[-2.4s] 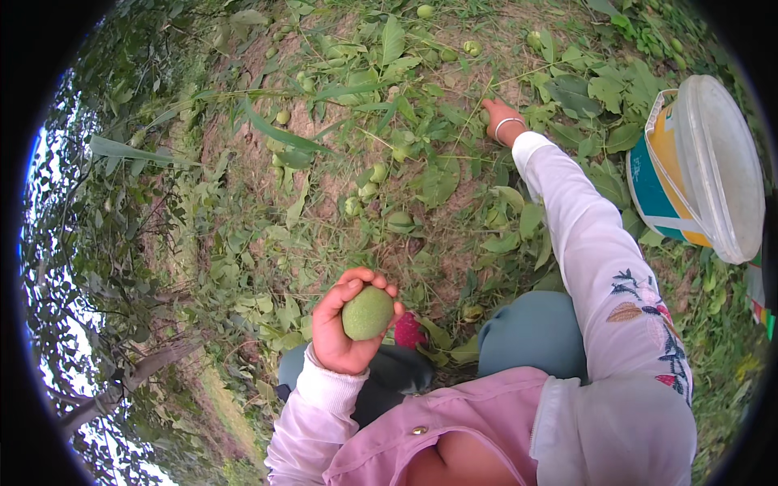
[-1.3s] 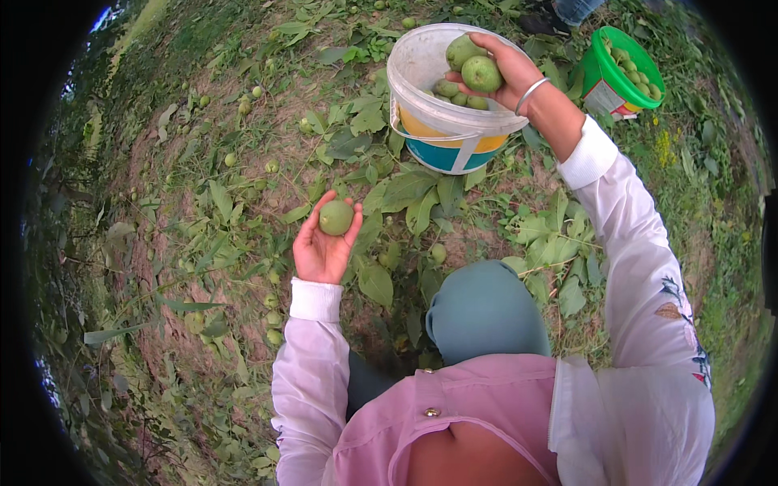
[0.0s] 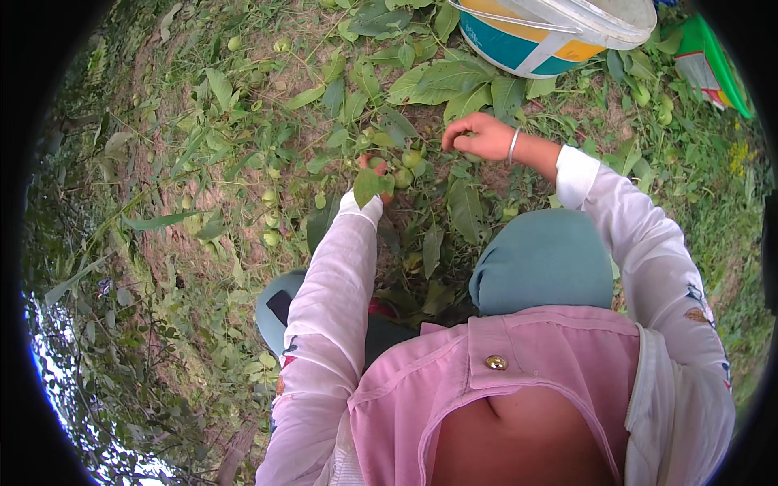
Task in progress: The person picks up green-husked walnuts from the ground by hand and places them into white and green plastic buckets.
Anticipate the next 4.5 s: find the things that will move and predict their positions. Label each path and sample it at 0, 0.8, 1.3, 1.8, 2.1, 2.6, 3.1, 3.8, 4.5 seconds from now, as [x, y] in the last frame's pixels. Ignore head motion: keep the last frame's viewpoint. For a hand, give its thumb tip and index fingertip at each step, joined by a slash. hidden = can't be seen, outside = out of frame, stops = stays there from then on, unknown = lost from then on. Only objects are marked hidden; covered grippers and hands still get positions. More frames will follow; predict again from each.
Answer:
green walnut: [376, 165] [357, 176] [287, 199] [316, 171] [422, 95] hidden hidden hidden hidden
cluster of green walnuts: [408, 168] [427, 155] [401, 108] [538, 128] [605, 183] [626, 166] [478, 57] hidden hidden
left hand: [393, 189]/[386, 163] [357, 179]/[358, 155] [272, 173]/[295, 169] [307, 140]/[329, 148] [408, 47]/[450, 68] [338, 92]/[359, 85] [291, 187]/[301, 176] [222, 297]/[223, 280] [194, 295]/[187, 287]
right hand: [454, 148]/[443, 144] [428, 161]/[409, 138] [388, 83]/[345, 99] [597, 109]/[535, 107] [654, 181]/[615, 163] [682, 158]/[640, 137] outside/[449, 23] [423, 235]/[426, 238] [405, 260]/[377, 244]

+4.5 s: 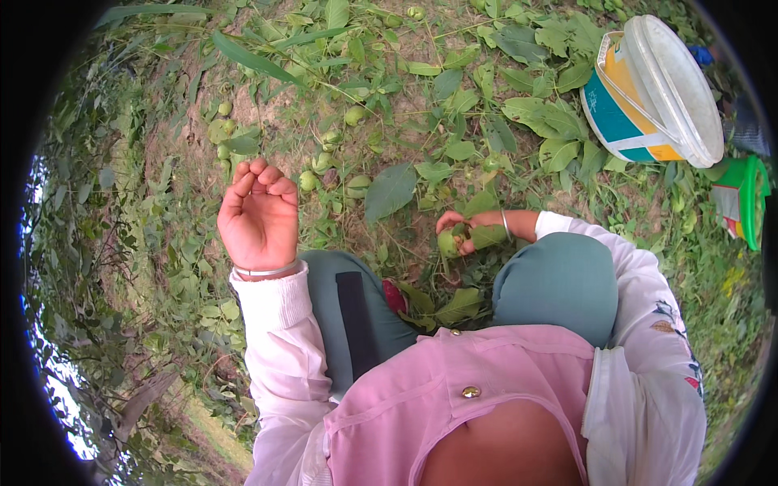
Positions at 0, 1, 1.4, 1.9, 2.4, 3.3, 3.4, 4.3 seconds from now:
green walnut: [450, 242] [693, 79] hidden hidden hidden hidden hidden hidden
green walnut: [308, 181] [308, 181] [308, 181] [293, 191] [348, 162] [584, 90] [649, 65] hidden
green walnut: [322, 162] [322, 162] [322, 162] [322, 162] [397, 115] [608, 44] [672, 28] hidden
green walnut: [331, 139] [331, 139] [331, 139] [331, 139] [331, 139] [331, 139] [331, 139] [316, 176]
left hand: [243, 179]/[240, 164] [282, 149]/[286, 143] [369, 197]/[364, 177] [269, 188]/[285, 176] [319, 170]/[311, 157] [321, 113]/[315, 91] [270, 165]/[265, 160] [316, 159]/[311, 140]
right hand: [464, 256]/[439, 231] [703, 85]/[688, 71] [670, 124]/[660, 86] [555, 154]/[539, 129] [540, 169]/[522, 150] [611, 48]/[561, 47] [672, 41]/[639, 22] [561, 170]/[551, 131]

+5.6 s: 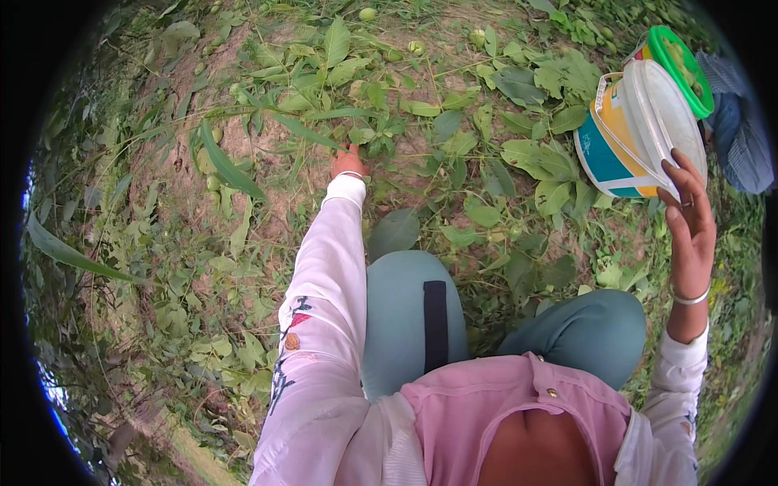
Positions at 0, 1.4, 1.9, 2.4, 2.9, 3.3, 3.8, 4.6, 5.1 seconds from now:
green walnut: hidden [619, 232] [645, 336] hidden hidden hidden hidden hidden hidden
dark brown walnut: hidden [589, 182] [602, 305] [683, 449] hidden hidden hidden hidden hidden
left hand: [360, 166]/[354, 144] [578, 264]/[612, 203] [597, 261]/[621, 227] unknown
right hand: [673, 207]/[673, 166] [621, 189]/[587, 161] [591, 340]/[611, 285] [653, 474]/[699, 438] unknown

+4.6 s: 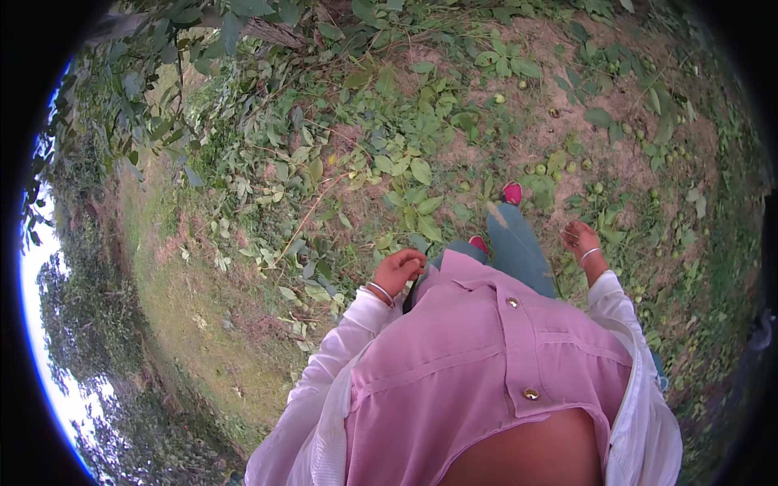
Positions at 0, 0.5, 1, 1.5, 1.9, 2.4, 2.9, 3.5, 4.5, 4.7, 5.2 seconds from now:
small green walnut: hidden hidden hidden hidden hidden hidden hidden hidden [280, 132] [287, 133] [301, 140]
green walnut with dark spots: hidden hidden hidden hidden hidden hidden hidden hidden hidden [312, 165] [298, 137]
left hand: [416, 260]/[424, 258] [379, 235]/[386, 233] [281, 243]/[287, 240] [275, 266]/[282, 264] [266, 253]/[271, 252] [241, 228]/[245, 229] [235, 178]/[240, 176] [280, 164]/[278, 165] [276, 130]/[284, 127] [284, 136]/[291, 128] [291, 113]/[297, 108]
right hand: [575, 222]/[571, 221] [576, 177]/[571, 180] [470, 191]/[472, 201] [440, 194]/[444, 189] [398, 172]/[405, 175] [361, 186]/[361, 189] [357, 191]/[355, 194] [293, 186]/[289, 187] [308, 184]/[312, 178] [309, 164]/[312, 163] [306, 137]/[301, 138]

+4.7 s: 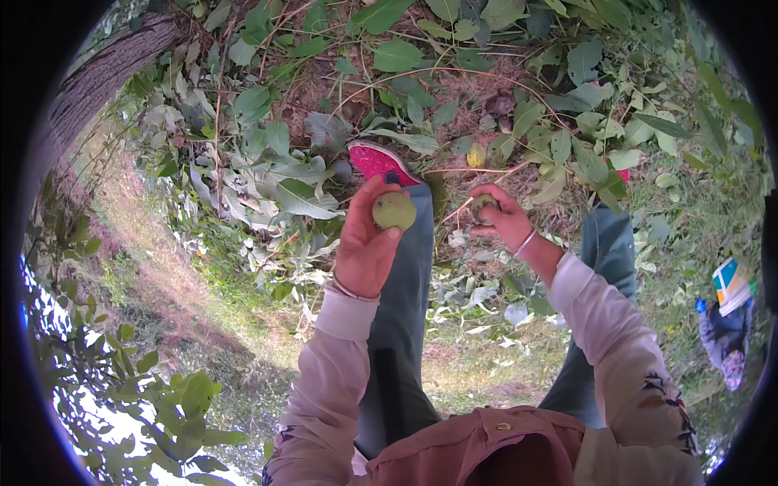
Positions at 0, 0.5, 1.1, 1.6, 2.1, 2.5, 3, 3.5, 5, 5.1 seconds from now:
small green walnut: [394, 211] [475, 210] [521, 204] [564, 240] [580, 288] [557, 297] [519, 310] [563, 292] [384, 298] [381, 287]
green walnut with dark spots: [484, 208] [447, 202] [486, 182] [536, 201] [574, 258] [514, 270] [542, 280] [594, 239] [408, 271] [401, 254]
green walnut with stem: hidden hidden [267, 13] [335, 153] [504, 226] [469, 241] [501, 258] [547, 235] [362, 268] [355, 255]
green walnut: hidden hidden hidden hidden hidden hidden hidden [646, 222] [428, 300] [424, 288]
left hand: [402, 231]/[385, 183] [336, 136]/[345, 106] [270, 22]/[252, 5] [302, 158]/[328, 104] [465, 227]/[510, 201] [424, 226]/[499, 213] [441, 244]/[538, 252] [492, 252]/[580, 210] [332, 275]/[377, 258] [326, 263]/[371, 238]
right hand: [478, 211]/[471, 198] [489, 191]/[459, 196] [513, 206]/[489, 197] [557, 226]/[528, 173] [564, 279]/[582, 236] [518, 304]/[534, 275] [586, 159]/[585, 142] [657, 217]/[640, 189] [408, 175]/[401, 166] [408, 174]/[400, 165]

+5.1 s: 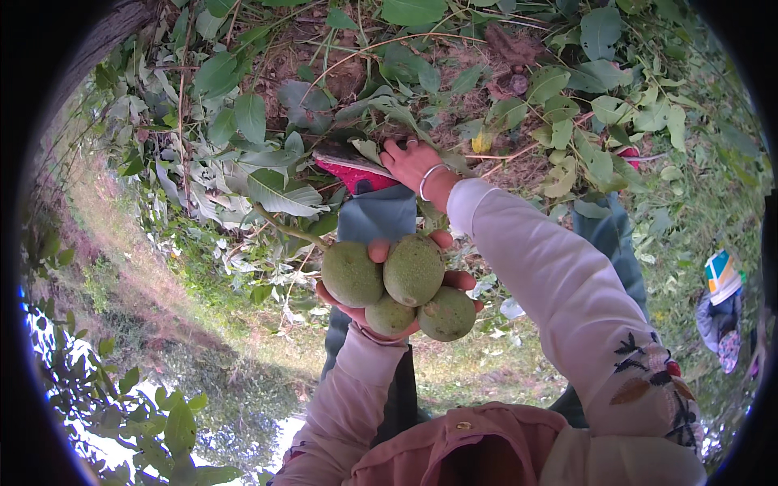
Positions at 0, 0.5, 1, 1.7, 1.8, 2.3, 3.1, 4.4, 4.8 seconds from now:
small green walnut: [389, 315] [429, 295] [402, 291] [440, 295] [464, 311] [503, 310] [589, 312] [585, 356] [628, 346]
green walnut with dark spots: [413, 270] [454, 236] [423, 232] [480, 229] [506, 245] [544, 245] [634, 228] [617, 277] [652, 275]
green walnut with stem: [351, 273] [387, 244] [358, 241] [398, 234] [423, 248] [466, 238] [570, 210] [545, 232] [613, 233]
green walnut: [446, 313] [487, 291] [462, 284] [510, 295] [531, 309] [566, 311] [638, 314] [633, 360] [659, 351]
half-blackened green walnut: hidden hidden hidden [569, 162] [602, 169] [658, 163] [751, 162] [659, 309] [680, 304]
green walnut: hidden hidden hidden hidden hidden [672, 22] hidden hidden [643, 60]
green walnut: hidden hidden hidden hidden hidden hidden hidden [624, 24] [645, 29]
left hand: [312, 284]/[374, 251] [333, 254]/[419, 208] [310, 254]/[387, 205] [333, 240]/[444, 195] [354, 251]/[481, 207] [385, 240]/[527, 201] [454, 200]/[647, 172] [548, 202]/[624, 222] [593, 207]/[669, 230]
right hand: [399, 162]/[389, 152] [450, 157]/[458, 139] [444, 143]/[449, 123] [559, 124]/[546, 115] [598, 124]/[584, 114] [664, 15]/[668, 10] unknown

